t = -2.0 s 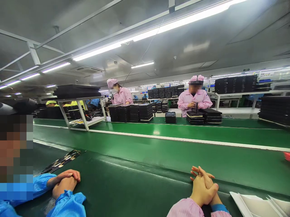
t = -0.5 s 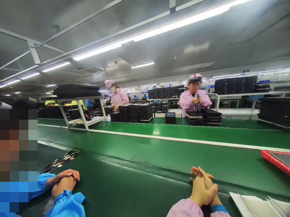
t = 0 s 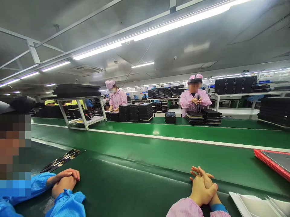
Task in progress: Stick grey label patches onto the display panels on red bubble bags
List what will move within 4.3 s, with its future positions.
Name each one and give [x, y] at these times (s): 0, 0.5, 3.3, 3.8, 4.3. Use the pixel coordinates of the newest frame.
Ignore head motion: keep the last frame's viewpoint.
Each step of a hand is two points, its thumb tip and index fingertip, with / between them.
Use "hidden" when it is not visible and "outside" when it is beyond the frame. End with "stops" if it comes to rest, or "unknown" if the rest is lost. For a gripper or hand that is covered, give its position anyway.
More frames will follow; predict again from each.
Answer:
stack of display panels on red bubble bags: [275, 163] [275, 163] [275, 163] [275, 163] [241, 156]
display panel on red bubble bag: [277, 160] [277, 160] [277, 160] [277, 160] [239, 150]

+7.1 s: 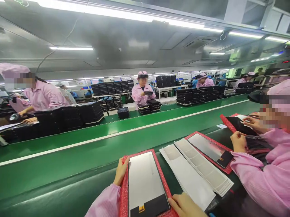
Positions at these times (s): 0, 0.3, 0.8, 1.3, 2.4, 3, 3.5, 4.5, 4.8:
stack of display panels on red bubble bags: [145, 186] [147, 193] stops
grey label patch: hidden hidden hidden [170, 150] [186, 153] [158, 179] [156, 189] [157, 205] [157, 206]
left hand: [130, 156]/[127, 156] [154, 151]/[152, 146] [167, 151]/[165, 150] [170, 152]/[170, 152] [172, 154]/[171, 150] [156, 186]/[157, 181] [151, 192]/[150, 190] [149, 204]/[143, 195] [149, 205]/[143, 194]
right hand: [173, 198]/[176, 207] [172, 153]/[171, 151] [170, 154]/[170, 153] [169, 154]/[169, 155] [188, 152]/[189, 154] [165, 183]/[164, 170] [162, 183]/[164, 174] [169, 197]/[171, 190] [169, 198]/[171, 191]

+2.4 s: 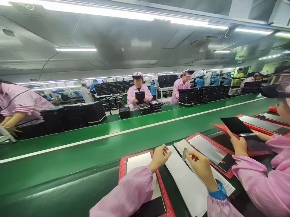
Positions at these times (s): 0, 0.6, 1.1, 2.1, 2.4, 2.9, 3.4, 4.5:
grey label patch: [184, 154] [154, 181] [151, 192] [151, 208] stops
left hand: [170, 155]/[169, 151] [151, 188]/[152, 183] [145, 194]/[145, 192] [143, 207]/[138, 196] [143, 207]/[138, 196] [143, 208]/[139, 196] [142, 210]/[138, 194] [142, 211]/[138, 194]
right hand: [186, 154]/[187, 156] [160, 185]/[160, 172] [158, 185]/[160, 176] [164, 200]/[167, 192] [164, 201]/[166, 194] [165, 202]/[165, 196] [166, 207]/[163, 192] [166, 207]/[163, 194]

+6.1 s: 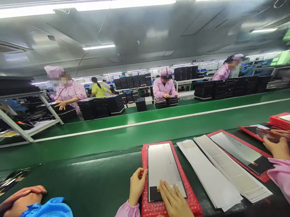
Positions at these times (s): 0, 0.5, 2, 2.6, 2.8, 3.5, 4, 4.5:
display panel on red bubble bag: [164, 169] [127, 179] [126, 163] stops
grey label patch: [174, 190] [129, 200] hidden hidden hidden hidden hidden hidden
white label backing sheet: [208, 172] [208, 172] [203, 166] [203, 165] [203, 165] [202, 166] stops
left hand: [148, 170]/[148, 174] [112, 178]/[112, 181] [189, 142]/[188, 142] [189, 142]/[189, 144] [190, 142]/[189, 143] [190, 141]/[189, 143] [189, 141]/[188, 142] [182, 141]/[179, 138]
right hand: [162, 213]/[161, 186] [200, 198]/[195, 179] [189, 142]/[187, 142] [190, 141]/[187, 144] [191, 141]/[187, 143] [191, 141]/[187, 142] [190, 141]/[187, 141] [191, 139]/[190, 143]

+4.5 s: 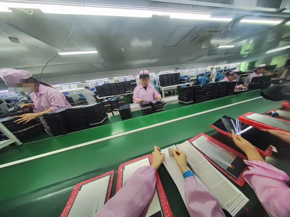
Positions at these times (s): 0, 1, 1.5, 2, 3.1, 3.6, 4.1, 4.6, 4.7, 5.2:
grey label patch: [172, 151] [156, 182] [148, 206] outside outside outside outside outside outside outside
white label backing sheet: [184, 179] [189, 185] stops
left hand: [164, 152]/[161, 149] [155, 188]/[156, 186] [142, 211]/[139, 208] outside outside outside outside outside outside outside
right hand: [172, 149]/[172, 154] [155, 200]/[152, 187] [158, 199]/[159, 181] outside/[162, 192] outside/[159, 199] outside/[159, 203] outside/[157, 210] outside outside outside

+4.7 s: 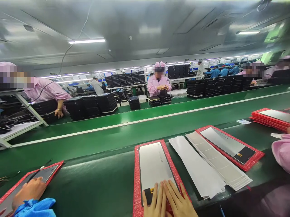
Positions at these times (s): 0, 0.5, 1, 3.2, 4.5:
display panel on red bubble bag: [156, 169] [156, 169] [156, 169] [111, 179] [119, 173]
grey label patch: [166, 189] [163, 191] [163, 191] [112, 198] hidden
sheet of grey label patches: [217, 159] [217, 159] [217, 159] [214, 157] [195, 160]
left hand: [161, 201]/[167, 188] [146, 199]/[151, 186] [150, 201]/[152, 189] [110, 176]/[101, 169] [202, 178]/[196, 177]
right hand: [167, 206]/[164, 187] [170, 202]/[168, 182] [166, 203]/[164, 185] [221, 169]/[221, 172] [200, 182]/[197, 179]

